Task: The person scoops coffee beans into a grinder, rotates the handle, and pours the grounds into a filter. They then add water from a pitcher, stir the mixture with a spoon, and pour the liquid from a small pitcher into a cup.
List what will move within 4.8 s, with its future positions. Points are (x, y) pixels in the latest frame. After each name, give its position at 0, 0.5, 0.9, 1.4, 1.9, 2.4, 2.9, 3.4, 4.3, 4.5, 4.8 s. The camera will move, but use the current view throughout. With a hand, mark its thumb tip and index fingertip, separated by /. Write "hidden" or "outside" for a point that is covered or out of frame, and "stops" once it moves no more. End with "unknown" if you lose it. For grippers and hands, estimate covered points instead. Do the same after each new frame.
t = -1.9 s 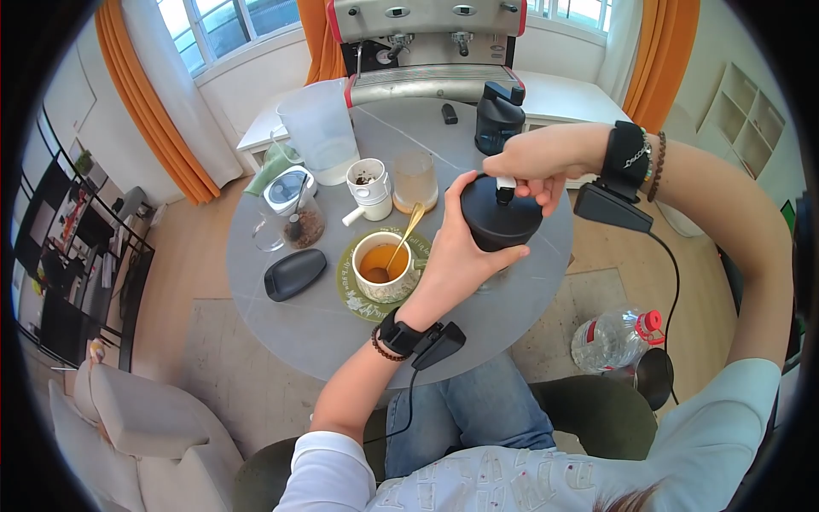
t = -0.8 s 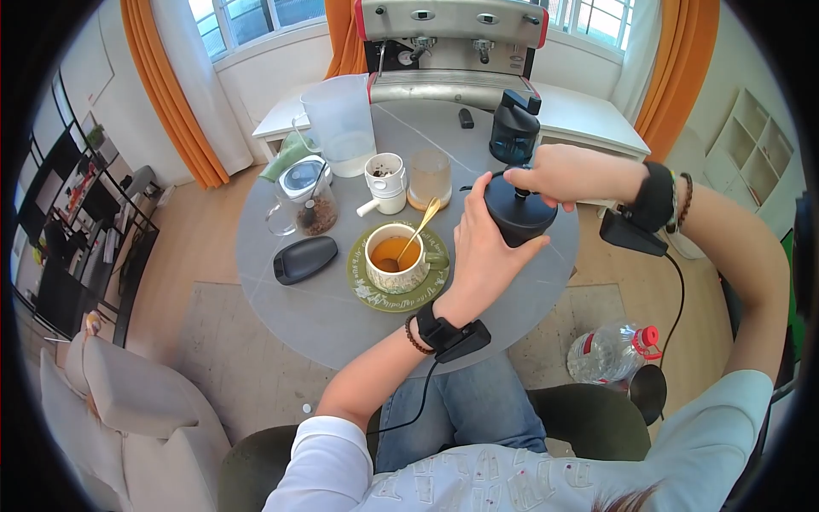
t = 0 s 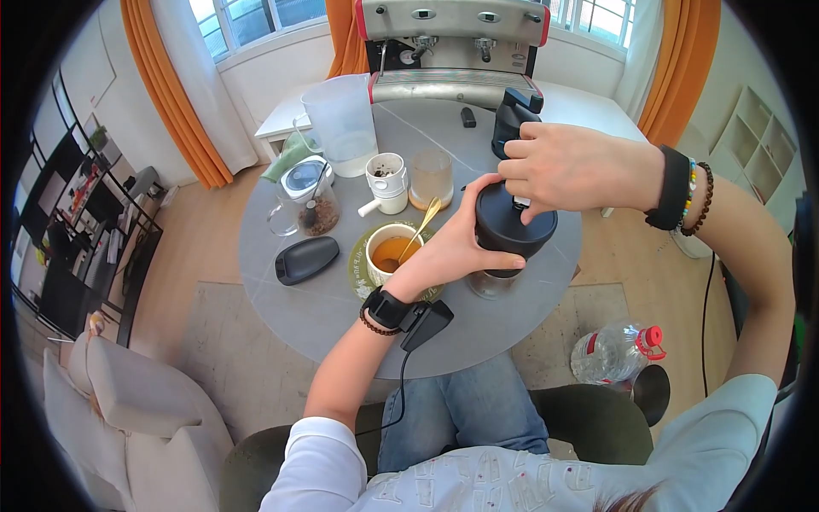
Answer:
black hand coffee grinder top: (514, 225) (522, 221) (522, 219) (517, 216) (518, 223) (517, 216) (482, 163) (473, 173) (530, 174) (509, 182) (483, 182)
glass grinder jar: (493, 280) hidden hidden hidden hidden hidden (499, 253) (505, 269) (527, 268) (513, 271) (503, 272)
left hand: (524, 266)/(495, 175) (537, 257)/(491, 177) (541, 256)/(487, 180) (538, 249)/(483, 175) (533, 261)/(476, 186) (531, 259)/(495, 210) (517, 215)/(490, 174) (524, 225)/(499, 189) (505, 277)/(492, 209) (490, 254)/(474, 190) (518, 252)/(505, 194)
right hand: (533, 218)/(533, 183) (508, 184)/(548, 189) (513, 169)/(537, 175) (519, 197)/(558, 178) (527, 153)/(565, 213) (541, 241)/(528, 234) (533, 206)/(478, 207) (544, 232)/(491, 223) (568, 265)/(539, 232) (559, 259)/(518, 229) (552, 260)/(503, 228)

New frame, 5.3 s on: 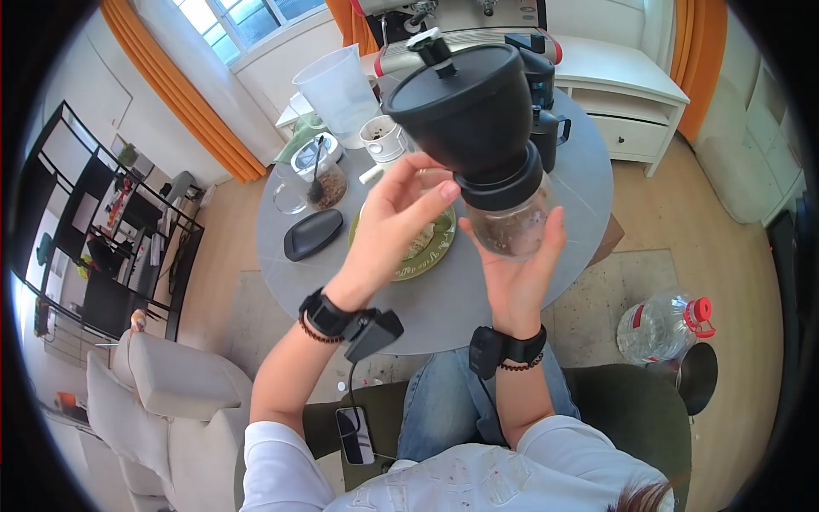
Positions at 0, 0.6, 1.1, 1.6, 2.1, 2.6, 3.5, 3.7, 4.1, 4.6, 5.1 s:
black hand coffee grinder top: (468, 119) (397, 108) (287, 92) (283, 150) (294, 163) (289, 172) (294, 171) stops
glass grinder jar: (509, 223) (476, 220) (477, 200) (477, 205) (471, 199) (427, 112) (379, 94) (378, 95) stops
left hand: (453, 191)/(448, 153) (460, 170)/(446, 114) (351, 114)/(365, 85) (307, 154)/(309, 145) (313, 178)/(322, 156) (310, 178)/(321, 166) (319, 178)/(321, 166) stops
right hand: (566, 204)/(511, 173) (489, 235)/(491, 177) (442, 257)/(525, 179) (449, 248)/(515, 172) (446, 224)/(505, 177) (426, 156)/(426, 55) (407, 106)/(354, 76) (408, 108)/(355, 80) (410, 103)/(352, 78) (413, 107)/(353, 86) (412, 108)/(350, 87)

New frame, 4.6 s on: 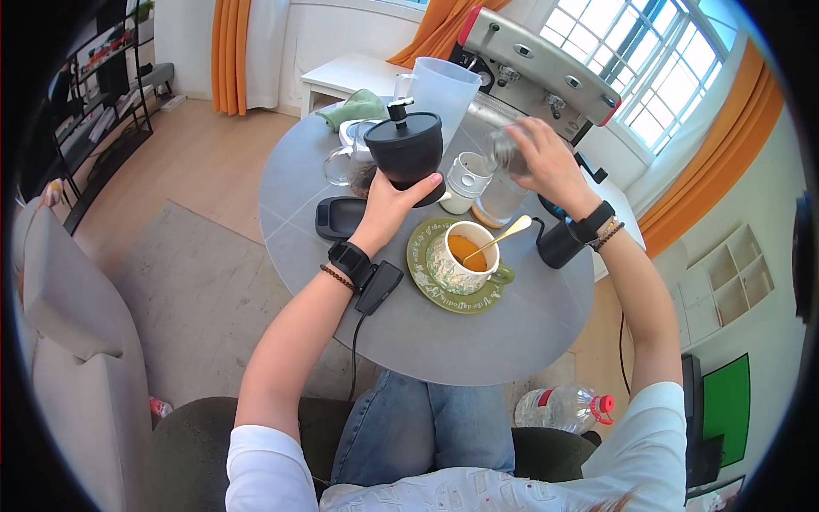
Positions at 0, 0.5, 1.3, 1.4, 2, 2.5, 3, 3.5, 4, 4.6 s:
glass grinder jar: (511, 150) (507, 148) (506, 140) (506, 141) (507, 144) (509, 140) (508, 142) (512, 141) (513, 139) (582, 135)
right hand: (525, 173)/(510, 127) (522, 173)/(507, 126) (524, 167)/(506, 118) (527, 166)/(508, 118) (524, 171)/(507, 124) (525, 168)/(512, 119) (526, 167)/(510, 120) (532, 167)/(513, 122) (525, 166)/(519, 116) (594, 137)/(582, 123)

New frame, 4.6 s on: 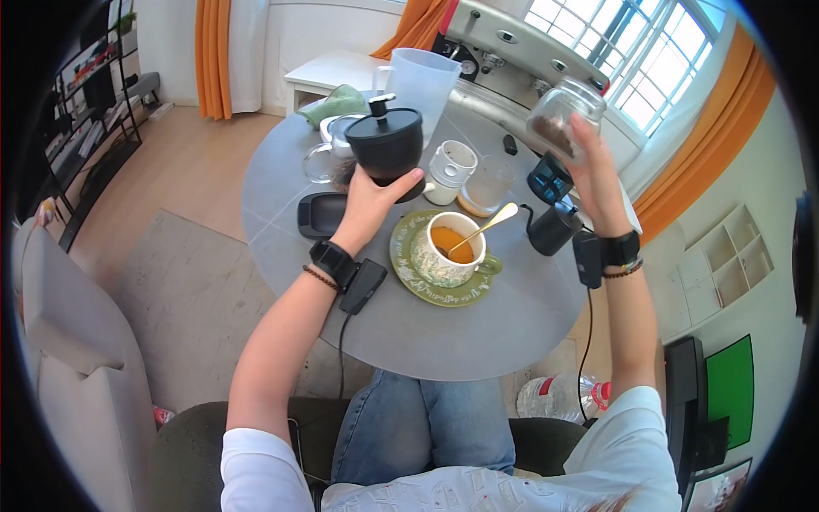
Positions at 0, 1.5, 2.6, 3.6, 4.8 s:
black hand coffee grinder top: (386, 146) (580, 128) (565, 125) (586, 137) (578, 135)
glass grinder jar: (564, 116) (587, 216) (573, 222) (573, 225) (573, 234)
left hand: (415, 174)/(403, 159) (602, 171)/(574, 149) (573, 175)/(522, 131) (613, 208)/(572, 152) (598, 209)/(574, 173)
right hand: (577, 117)/(565, 104) (528, 221)/(584, 183) (562, 231)/(542, 177) (557, 232)/(544, 177) (552, 246)/(550, 180)

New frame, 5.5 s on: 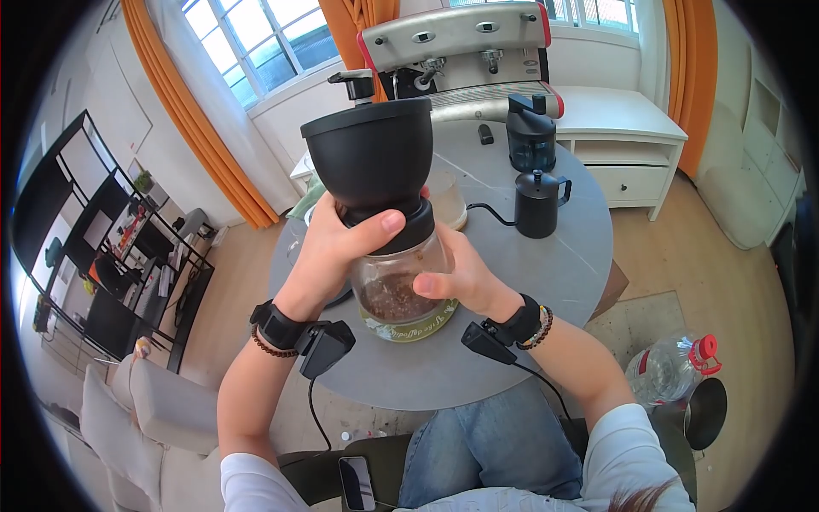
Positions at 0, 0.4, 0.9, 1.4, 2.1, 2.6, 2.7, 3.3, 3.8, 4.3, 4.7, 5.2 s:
black hand coffee grinder top: (372, 159) (372, 160) (360, 44) (468, 98) (486, 139) (483, 148) (483, 148) (483, 148) (483, 148) (483, 148) (483, 148) hidden
glass grinder jar: (399, 278) (395, 267) (418, 132) (464, 154) (488, 193) (491, 205) stops
black gooseneck kettle: (536, 204) (536, 204) (536, 204) (536, 204) (536, 204) (536, 204) (536, 204) (536, 204) (544, 205) (545, 225) (487, 201) (425, 183)
left hand: (402, 214)/(410, 177) (364, 132)/(369, 124) (346, 18)/(374, 20) (497, 88)/(444, 70) (509, 140)/(458, 115) (471, 137)/(440, 117) (412, 132)/(409, 118) (317, 235)/(323, 254) (327, 241)/(331, 260) (325, 241)/(333, 256) (331, 241)/(339, 254) (333, 241)/(343, 253)
right hand: (414, 281)/(390, 216) (393, 269)/(394, 217) (514, 214)/(465, 247) (454, 255)/(461, 283) (443, 248)/(455, 274) (457, 232)/(449, 270) (460, 224)/(451, 263) (572, 127)/(569, 120) (558, 163)/(569, 190) (573, 176)/(583, 204) (534, 149)/(541, 173) (428, 140)/(458, 150)

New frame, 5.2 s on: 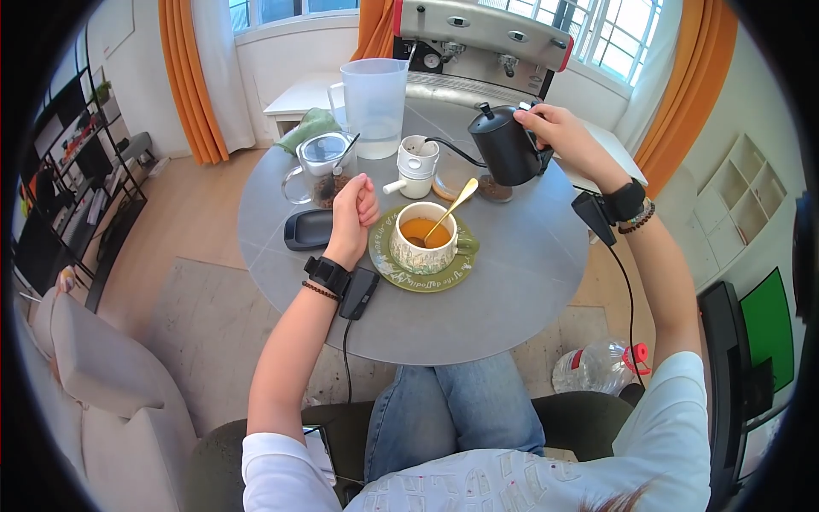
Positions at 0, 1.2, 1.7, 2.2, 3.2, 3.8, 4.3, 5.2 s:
black gooseneck kettle: (505, 146) (498, 135) (492, 142) (503, 146) (511, 145) (510, 144) (511, 134) (517, 132)
right hand: (516, 113)/(524, 131) (504, 104)/(513, 118) (500, 108)/(509, 124) (508, 110)/(517, 125) (513, 108)/(524, 123) (514, 104)/(523, 120) (519, 93)/(526, 111) (528, 93)/(532, 113)

